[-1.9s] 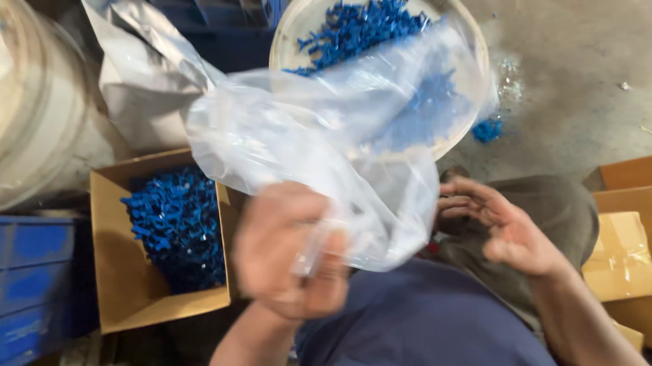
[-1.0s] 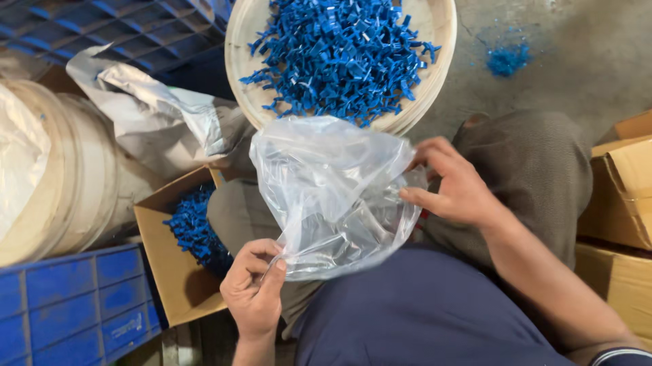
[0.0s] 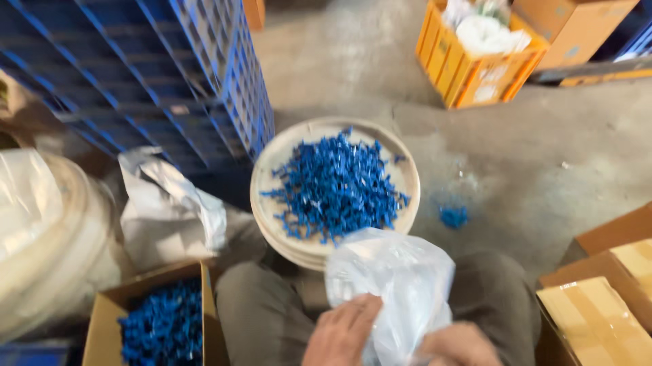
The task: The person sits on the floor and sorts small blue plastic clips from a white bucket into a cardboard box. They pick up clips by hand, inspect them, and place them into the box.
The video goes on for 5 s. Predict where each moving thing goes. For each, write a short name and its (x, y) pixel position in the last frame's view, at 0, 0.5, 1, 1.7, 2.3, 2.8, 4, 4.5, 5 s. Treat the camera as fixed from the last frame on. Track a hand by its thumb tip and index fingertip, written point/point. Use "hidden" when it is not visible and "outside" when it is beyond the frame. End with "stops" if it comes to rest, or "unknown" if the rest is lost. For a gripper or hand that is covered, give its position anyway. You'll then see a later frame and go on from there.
clear plastic bag: (392, 290) (443, 306) (398, 291) (433, 303) (418, 311) (455, 315) outside outside outside
left hand: (361, 334)/(374, 301) (308, 297)/(311, 274) (310, 316)/(307, 296) (295, 309)/(298, 295) (293, 309)/(301, 295) (397, 355)/(392, 309) outside outside (145, 266)/(149, 265)
right hand: (451, 351)/(442, 341) outside/(454, 364) outside (538, 333)/(518, 332) outside (527, 346)/(487, 312) (457, 264)/(456, 256) (386, 284)/(381, 269) (435, 246)/(436, 232)

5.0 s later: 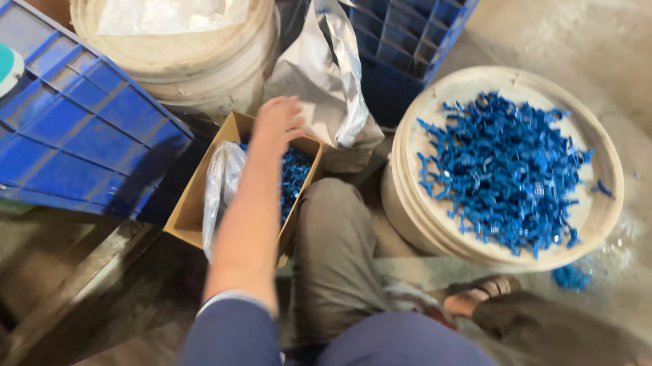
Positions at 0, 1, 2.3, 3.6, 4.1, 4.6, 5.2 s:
silver foil sack: (326, 86) (316, 74) (337, 72) (329, 76) (342, 70) (330, 86) (330, 86)
left hand: (293, 100)/(292, 102) (265, 77)/(250, 76) (245, 71)/(248, 63) (275, 81)/(237, 25) (274, 57)/(268, 13) (408, 124)/(401, 118) (442, 264)/(453, 242)
right hand: (570, 304)/(582, 293) (419, 166)/(434, 133) (437, 76)/(429, 64) (364, 107)/(360, 91) (372, 97)/(380, 66) (455, 183)/(459, 163) (514, 294)/(522, 278)

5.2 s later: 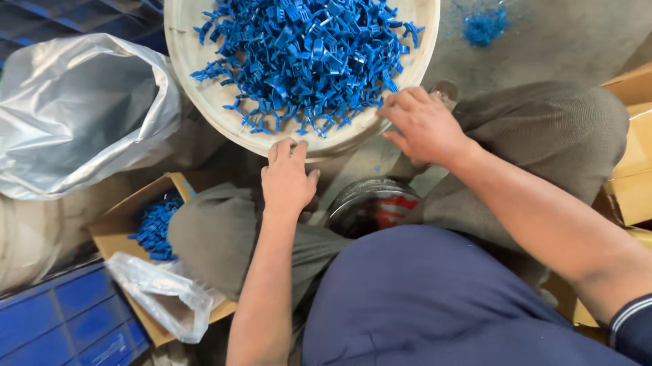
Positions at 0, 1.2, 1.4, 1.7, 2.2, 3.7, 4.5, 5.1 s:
pile of blue plastic clips: (306, 51) (297, 49) (299, 47) (298, 23) (298, 85) stops
left hand: (316, 177)/(304, 150) (337, 154)/(300, 107) (338, 147)/(300, 98) (335, 132)/(299, 79) (313, 164)/(294, 121) (327, 179)/(331, 178) (326, 154)/(329, 145) (314, 130)/(328, 136)
right hand: (388, 141)/(380, 119) (368, 148)/(337, 104) (368, 137)/(337, 94) (369, 122)/(339, 75) (390, 130)/(374, 105) (360, 147)/(353, 128) (365, 170)/(361, 162) (339, 148)/(336, 137)

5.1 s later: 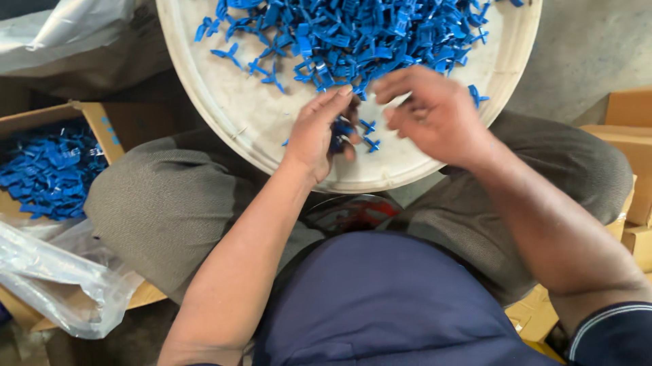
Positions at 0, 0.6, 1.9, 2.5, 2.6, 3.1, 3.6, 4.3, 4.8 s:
handful of blue plastic clips: (340, 134) (341, 139) (298, 115) (296, 113) (294, 114) (253, 97) (268, 101) (277, 104) (287, 105)
left hand: (344, 91)/(356, 103) (348, 99)/(359, 109) (310, 84)/(311, 93) (283, 68)/(300, 75) (273, 66)/(297, 76) (271, 72)/(267, 79) (284, 74)/(282, 74) (299, 81)/(296, 81) (310, 92)/(307, 90)
right hand: (377, 126)/(375, 110) (377, 144)/(378, 132) (394, 129)/(395, 104) (361, 107)/(362, 96) (342, 115)/(336, 91) (362, 111)/(347, 98) (362, 116)/(362, 109) (360, 127)/(370, 120) (331, 116)/(335, 104)

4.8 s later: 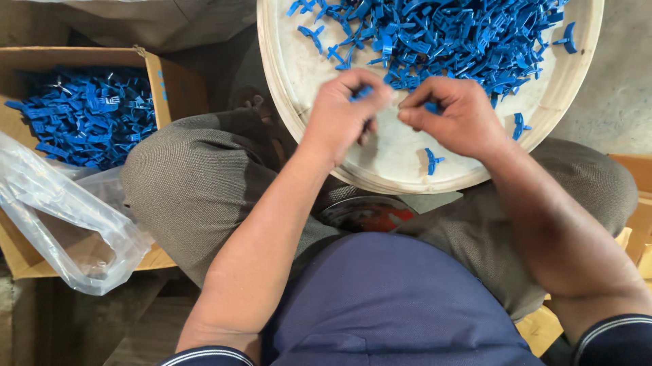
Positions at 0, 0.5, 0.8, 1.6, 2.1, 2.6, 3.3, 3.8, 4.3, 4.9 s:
handful of blue plastic clips: (361, 97) (341, 102) (347, 117) (332, 167) (264, 115) hidden hidden hidden hidden hidden
left hand: (388, 90)/(383, 88) (355, 77)/(352, 71) (357, 82)/(356, 79) (342, 133)/(346, 133) (244, 70)/(245, 71) (358, 100)/(344, 61) (377, 170)/(375, 138) (423, 171)/(432, 153) (419, 163)/(431, 142) (370, 136)/(380, 131)
right hand: (399, 117)/(403, 108) (377, 141)/(371, 127) (385, 151)/(383, 139) (385, 160)/(387, 147) (425, 175)/(429, 146) (425, 165)/(430, 145) (486, 169)/(488, 153) (500, 172)/(505, 151) (486, 149)/(500, 121) (486, 145)/(494, 140)

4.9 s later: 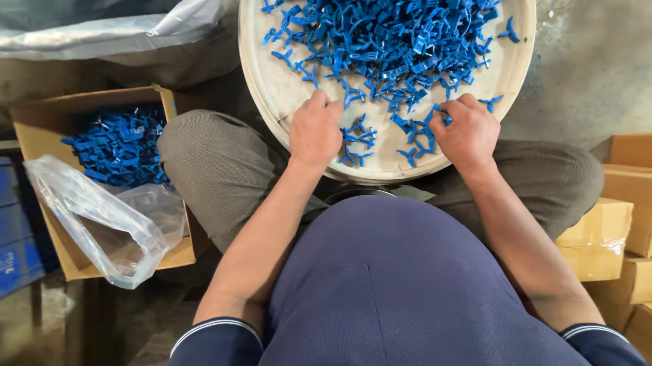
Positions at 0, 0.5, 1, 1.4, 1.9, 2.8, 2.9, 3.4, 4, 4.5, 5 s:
left hand: (331, 113)/(339, 107) (372, 145)/(359, 127) (373, 169)/(366, 144) (373, 166)/(368, 129) (332, 117)/(335, 91) (372, 144)/(373, 118) (371, 123)/(366, 101) (347, 99)/(359, 102) (361, 109)/(362, 107) (376, 117)/(376, 113) (380, 118)/(379, 119)
right hand: (436, 112)/(442, 107) (462, 116)/(467, 115) (433, 132)/(436, 117) (432, 142)/(430, 136) (405, 128)/(393, 117) (397, 151)/(400, 138) (398, 154)/(402, 143) (394, 126)/(397, 107) (399, 136)/(408, 126) (408, 134)/(412, 129) (432, 115)/(435, 111)

